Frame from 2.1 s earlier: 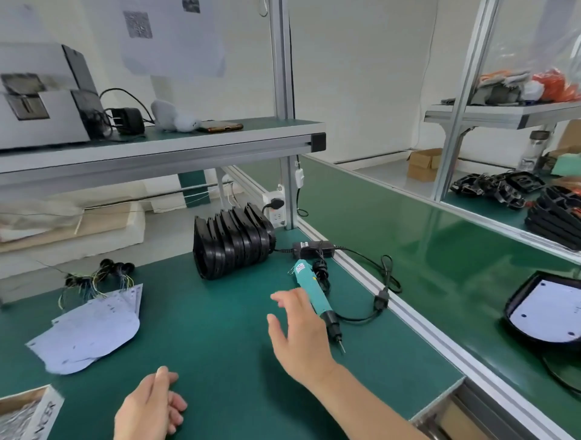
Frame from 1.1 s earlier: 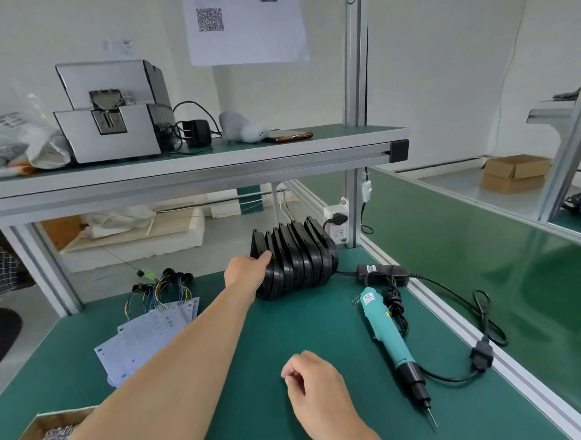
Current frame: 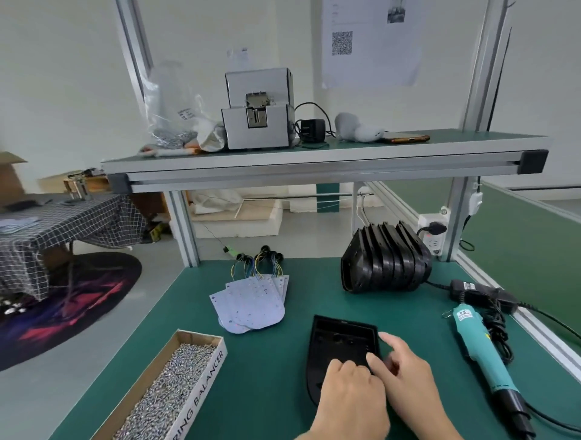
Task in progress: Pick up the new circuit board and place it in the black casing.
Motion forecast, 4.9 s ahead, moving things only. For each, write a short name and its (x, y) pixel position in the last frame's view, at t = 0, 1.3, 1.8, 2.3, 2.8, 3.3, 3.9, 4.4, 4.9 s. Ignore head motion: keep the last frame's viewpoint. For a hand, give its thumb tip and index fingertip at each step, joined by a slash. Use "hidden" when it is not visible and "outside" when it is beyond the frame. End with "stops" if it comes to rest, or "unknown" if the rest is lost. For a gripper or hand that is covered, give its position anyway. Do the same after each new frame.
black plastic casing: (341, 356) (345, 373) (348, 386) outside outside outside outside outside (374, 426)
white LED circuit board with cable: (257, 302) (260, 302) (270, 327) (311, 377) (257, 299) (268, 400) (298, 405) (334, 414) (312, 415)
left hand: (377, 394)/(361, 377) (275, 295)/(239, 273) (265, 317)/(257, 304) (294, 347)/(303, 318) (234, 290)/(252, 289) (266, 375)/(281, 382) (292, 377)/(309, 386) (321, 378)/(331, 376) (304, 371)/(316, 356)
right hand: (367, 353)/(373, 333) (372, 360)/(374, 330) (375, 361)/(375, 330) (349, 361)/(373, 331) (365, 330)/(361, 327) (406, 284)/(394, 293) (418, 307)/(407, 319) (414, 318)/(410, 333) (416, 261)/(403, 271)

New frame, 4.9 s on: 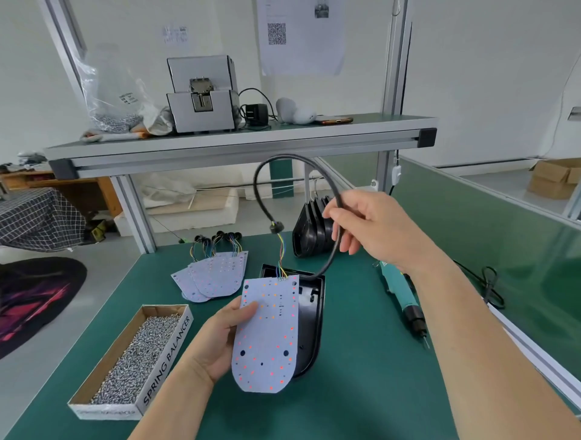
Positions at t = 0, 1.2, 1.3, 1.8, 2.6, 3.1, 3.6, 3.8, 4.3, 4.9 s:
black plastic casing: (308, 322) (309, 320) (298, 319) (301, 306) (266, 289) (314, 320) (298, 314) (294, 312) (313, 343) (332, 354)
white LED circuit board with cable: (267, 333) (266, 317) (254, 325) (256, 306) (227, 290) (270, 334) (259, 324) (258, 321) (283, 336) (301, 339)
left hand: (260, 308)/(270, 299) (244, 301)/(267, 295) (238, 301)/(262, 296) (235, 288)/(257, 280) (209, 282)/(229, 267) (254, 306)/(267, 303) (242, 293)/(259, 288) (240, 291)/(257, 281) (265, 303)/(282, 298) (283, 306)/(300, 308)
right hand: (335, 210)/(327, 219) (315, 204)/(313, 207) (328, 204)/(324, 210) (310, 223)/(311, 228) (306, 275)/(322, 297) (274, 205)/(264, 184) (308, 258)/(308, 253) (300, 281)/(294, 269) (308, 288)/(322, 290) (320, 294)/(322, 297)

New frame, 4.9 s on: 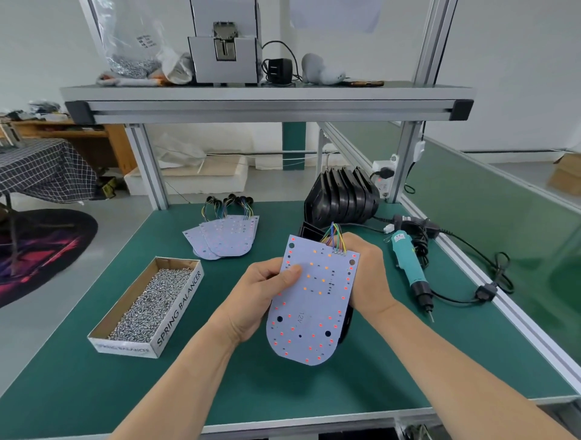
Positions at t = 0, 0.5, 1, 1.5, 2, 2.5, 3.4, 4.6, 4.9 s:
black plastic casing: (347, 313) (353, 314) (346, 304) (343, 299) (341, 306) (343, 315) (337, 285) (314, 275) (308, 274)
white LED circuit board with cable: (311, 299) (313, 303) (304, 294) (300, 296) (299, 299) (303, 302) (293, 281) (311, 277) (307, 274)
left hand: (298, 266)/(313, 270) (302, 267)/(316, 275) (302, 262)/(313, 269) (299, 262)/(311, 268) (302, 265)/(313, 271) (305, 268)/(311, 276) (285, 244)/(290, 258) (294, 246)/(298, 224) (291, 241)/(266, 202)
right hand: (333, 260)/(334, 263) (337, 252)/(328, 254) (325, 250)/(330, 219) (321, 250)/(323, 243) (323, 254)/(337, 262) (317, 262)/(305, 253) (329, 238)/(347, 234) (338, 244)/(344, 247) (359, 221)/(358, 203)

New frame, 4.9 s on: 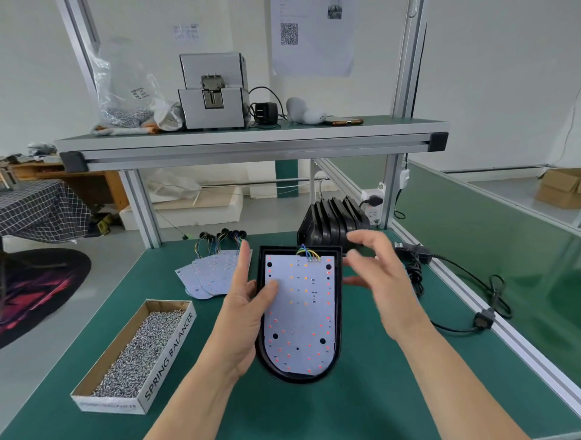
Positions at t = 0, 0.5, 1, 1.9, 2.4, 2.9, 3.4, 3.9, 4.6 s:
black plastic casing: (300, 314) (304, 332) (295, 332) (285, 325) (283, 324) (258, 330) (263, 365) (269, 357) (271, 345)
white LED circuit board with cable: (299, 314) (302, 332) (294, 332) (285, 325) (285, 322) (262, 308) (232, 389) hidden hidden
left hand: (281, 281)/(255, 241) (284, 283)/(284, 274) (287, 288)/(284, 269) (276, 274)/(275, 260) (268, 285)/(266, 271) (230, 322)/(238, 300) (275, 322)/(287, 267) (253, 326)/(248, 337) (278, 306)/(269, 305)
right hand: (347, 256)/(344, 239) (313, 305)/(319, 311) (329, 274)/(322, 284) (335, 257)/(314, 268) (309, 297)/(315, 296) (318, 302)/(305, 306) (256, 299)/(265, 311) (264, 285)/(278, 299) (275, 291)/(283, 291)

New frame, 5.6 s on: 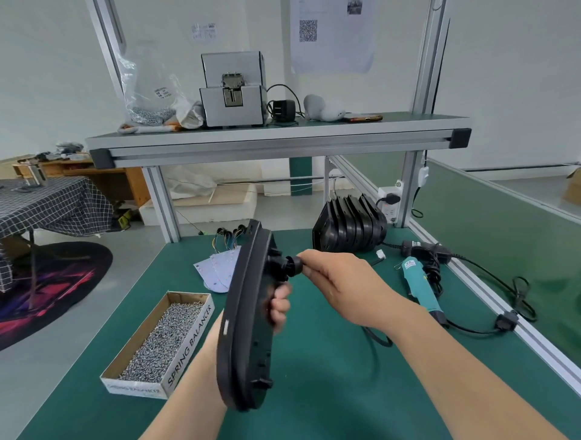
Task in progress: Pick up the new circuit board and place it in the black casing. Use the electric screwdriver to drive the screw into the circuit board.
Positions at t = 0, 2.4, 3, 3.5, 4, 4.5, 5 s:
black plastic casing: hidden (295, 339) (308, 332) (311, 340) stops
white LED circuit board with cable: hidden (294, 339) (306, 331) (309, 340) (309, 345) stops
right hand: (302, 264)/(306, 272) (307, 306)/(297, 284) (314, 297)/(305, 278) (314, 291)/(317, 270) (333, 331)/(331, 295) (327, 338)/(328, 298) (328, 337)/(328, 298)

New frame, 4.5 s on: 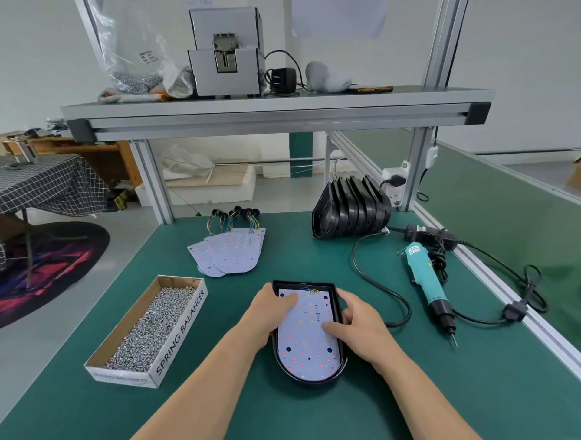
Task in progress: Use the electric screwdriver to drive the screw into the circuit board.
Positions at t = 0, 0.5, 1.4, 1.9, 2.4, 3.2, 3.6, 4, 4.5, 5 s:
teal electric screwdriver: (428, 282) (428, 282) (428, 282) (428, 282) (428, 282) (428, 282) (428, 282) (428, 282) (426, 278) (436, 249)
few small silver screws: hidden hidden hidden hidden (293, 283) hidden hidden (304, 317) (304, 320) (302, 323)
left hand: (295, 293)/(289, 294) (174, 292)/(179, 291) (165, 312)/(173, 313) (163, 302)/(166, 292) (302, 281)/(301, 277) (185, 268)/(184, 263) (258, 278)/(258, 266) (309, 300)/(316, 294) (303, 304)/(319, 299) (315, 298)/(315, 295)
right hand: (325, 326)/(328, 285) (326, 325)/(327, 284) (326, 324)/(329, 285) (326, 324)/(331, 284) (326, 324)/(329, 285) (326, 323)/(327, 288) (326, 322)/(329, 288) (323, 328)/(332, 294) (416, 285)/(434, 276) (440, 221)/(411, 238)

